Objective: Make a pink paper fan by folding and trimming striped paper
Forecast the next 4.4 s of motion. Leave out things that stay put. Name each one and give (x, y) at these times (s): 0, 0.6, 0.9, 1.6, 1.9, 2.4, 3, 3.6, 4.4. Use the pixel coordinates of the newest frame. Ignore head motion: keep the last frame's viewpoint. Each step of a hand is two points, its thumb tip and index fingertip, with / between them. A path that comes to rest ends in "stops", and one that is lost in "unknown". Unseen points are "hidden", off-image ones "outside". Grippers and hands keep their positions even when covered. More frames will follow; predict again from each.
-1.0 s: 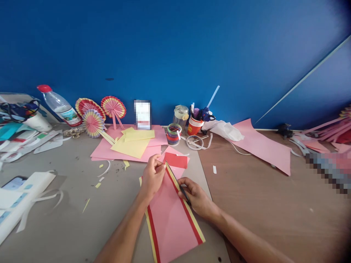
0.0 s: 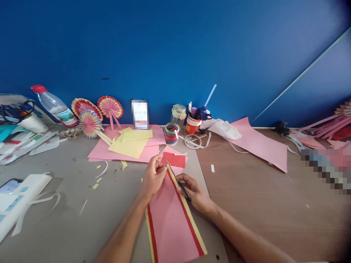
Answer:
pink paper with red and yellow stripes: (172, 218) (172, 217) (171, 217) (170, 213) (170, 212) (170, 213) (170, 202) (163, 193) (158, 190)
black-handled scissors: (179, 183) (178, 181) (178, 181) (181, 185) (181, 185) (180, 187) (188, 165) (189, 161) (189, 159)
left hand: (166, 166)/(163, 157) (166, 167)/(163, 158) (166, 167)/(163, 158) (163, 164)/(159, 156) (162, 164)/(158, 156) (161, 164)/(157, 156) (153, 159)/(153, 156) (145, 157)/(145, 158) (139, 158)/(140, 158)
right hand: (176, 187)/(177, 184) (176, 185)/(176, 184) (174, 185)/(175, 183) (177, 190)/(180, 187) (176, 191)/(180, 188) (175, 191)/(178, 188) (193, 173)/(190, 163) (194, 170)/(192, 159) (194, 169)/(193, 163)

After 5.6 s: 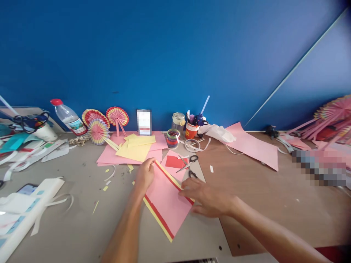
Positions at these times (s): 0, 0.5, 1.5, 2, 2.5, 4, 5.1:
pink paper with red and yellow stripes: (167, 199) (166, 200) (160, 191) stops
left hand: (152, 164)/(157, 159) (166, 167)/(171, 160) (146, 228)/(152, 228) (143, 232)/(149, 231) (144, 230)/(148, 229) (142, 224)/(144, 230) unknown
right hand: (194, 207)/(179, 197) (183, 216)/(185, 221) (177, 219)/(178, 224) (183, 218)/(184, 224) (185, 216)/(188, 226) (184, 212)/(183, 213) (185, 210)/(185, 215)

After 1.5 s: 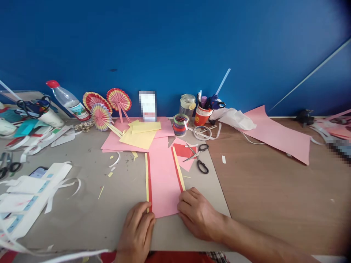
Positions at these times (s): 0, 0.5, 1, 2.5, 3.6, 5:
pink paper with red and yellow stripes: (164, 180) (165, 183) (165, 182) (165, 181) (165, 182) (177, 153)
left hand: (149, 217)/(155, 217) (147, 220)/(152, 219) (147, 219)/(152, 217) (145, 213)/(148, 218) unknown
right hand: (182, 210)/(183, 215) (189, 210)/(190, 215) (191, 208)/(194, 218) (190, 202)/(189, 204) (192, 201)/(191, 206) (191, 193)/(184, 190)

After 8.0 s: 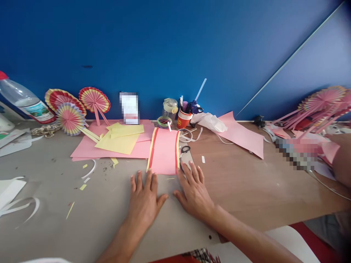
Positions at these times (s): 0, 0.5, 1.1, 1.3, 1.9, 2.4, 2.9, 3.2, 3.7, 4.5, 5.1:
pink paper with red and yellow stripes: (164, 150) (165, 151) (165, 151) (165, 151) (164, 152) (167, 167) (167, 211) (159, 213) (158, 212) (159, 214) (160, 216)
left hand: (163, 192)/(155, 174) (163, 193)/(155, 174) (162, 193)/(155, 174) (161, 189)/(158, 176) (149, 180)/(157, 181) (151, 186)/(160, 185) (155, 178)/(154, 176) (150, 168)/(150, 172) (144, 172)/(147, 176) (143, 173)/(146, 179) (134, 179)/(143, 182)
right hand: (176, 189)/(177, 171) (173, 190)/(174, 174) (180, 187)/(179, 174) (184, 183)/(181, 173) (178, 174)/(178, 178) (187, 186)/(185, 188) (209, 170)/(192, 171) (174, 169)/(171, 170) (168, 171)/(167, 173) stops

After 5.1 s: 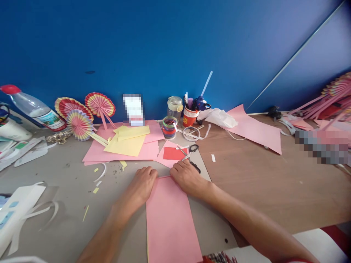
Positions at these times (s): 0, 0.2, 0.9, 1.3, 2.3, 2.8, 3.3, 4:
pink paper with red and yellow stripes: (171, 218) (171, 218) (171, 219) (171, 218) (171, 218) (169, 220) (168, 221) (164, 190)
left hand: (144, 181)/(153, 184) (144, 182)/(153, 185) (141, 199)/(151, 198) (140, 199)/(150, 197) (152, 178)/(154, 179) (151, 180)/(154, 185) (154, 178)/(159, 180) (146, 173)/(153, 174)
right hand: (178, 173)/(176, 176) (178, 174)/(176, 178) (186, 180)/(181, 184) (188, 181)/(183, 185) (179, 173)/(175, 174) (178, 177)/(177, 178) (179, 177)/(172, 175) (185, 167)/(180, 170)

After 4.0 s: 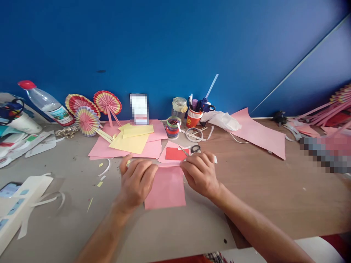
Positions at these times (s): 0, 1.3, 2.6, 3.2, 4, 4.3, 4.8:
pink paper with red and yellow stripes: (166, 186) (167, 167) (166, 167) stops
left hand: (150, 168)/(156, 171) (151, 193)/(161, 195) (150, 188)/(153, 195) (149, 188)/(153, 195) (149, 188)/(151, 196) (149, 189)/(150, 193) (149, 188)/(152, 194)
right hand: (187, 165)/(183, 168) (187, 189)/(186, 195) (184, 185)/(185, 191) (185, 186)/(186, 190) (184, 186)/(186, 189) (184, 186)/(185, 188) (187, 187)/(184, 192)

